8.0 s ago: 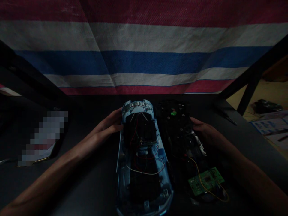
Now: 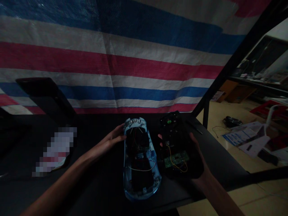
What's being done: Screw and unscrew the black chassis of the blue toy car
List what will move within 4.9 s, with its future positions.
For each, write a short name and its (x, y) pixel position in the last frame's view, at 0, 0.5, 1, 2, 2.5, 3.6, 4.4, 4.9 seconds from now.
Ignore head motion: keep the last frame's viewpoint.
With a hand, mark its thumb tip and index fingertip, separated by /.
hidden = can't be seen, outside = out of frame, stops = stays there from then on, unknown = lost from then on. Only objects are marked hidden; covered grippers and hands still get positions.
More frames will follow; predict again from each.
black toy car chassis: (178, 145) (137, 145) (135, 154) (136, 155) (141, 156) stops
right hand: (187, 133)/(166, 134) (130, 145)/(141, 118) (125, 151)/(139, 129) (124, 153)/(140, 130) (150, 142)/(147, 128) (159, 149)/(157, 151) (159, 147)/(157, 149) (161, 149)/(159, 149)

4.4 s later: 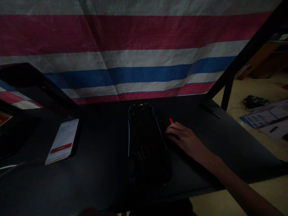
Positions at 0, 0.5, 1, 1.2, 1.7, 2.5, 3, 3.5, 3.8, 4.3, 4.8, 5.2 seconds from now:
red-handled screwdriver: (171, 121) (171, 121) (171, 121) (171, 121) (171, 121) (171, 121) (172, 123) (162, 115) (162, 116) (162, 117) (164, 118) (167, 121)
right hand: (167, 135)/(164, 137) (169, 137)/(167, 136) (170, 137)/(167, 138) (165, 129)/(164, 131) (157, 129)/(157, 131) (170, 115)/(165, 114) (170, 124)/(167, 123) (159, 113)/(160, 106) (161, 113)/(161, 107) (158, 117)/(155, 119) (160, 118)/(155, 121) (158, 119)/(160, 123)

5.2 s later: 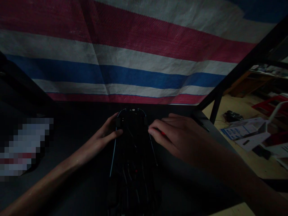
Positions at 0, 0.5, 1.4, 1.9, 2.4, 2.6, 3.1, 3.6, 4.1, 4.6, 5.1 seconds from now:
red-handled screwdriver: (162, 133) (159, 130) (158, 131) (155, 132) (156, 133) (156, 131) (172, 113) (184, 147) (181, 148) (180, 148) (156, 136)
left hand: (124, 128)/(122, 111) (125, 128)/(124, 112) (125, 128)/(123, 113) (125, 129)/(123, 112) (125, 128)/(123, 112) (125, 128)/(123, 113) (125, 127)/(123, 113) (123, 129)/(121, 114) (122, 138)/(123, 113) (121, 138)/(122, 113) (124, 138)/(123, 113)
right hand: (152, 131)/(153, 136) (152, 130)/(148, 129) (153, 134)/(146, 131) (152, 134)/(150, 137) (153, 136)/(151, 137) (151, 133)/(149, 132) (165, 117)/(170, 128) (179, 148)/(176, 148) (177, 147)/(174, 149) (177, 147)/(175, 149) (151, 136)/(148, 139)

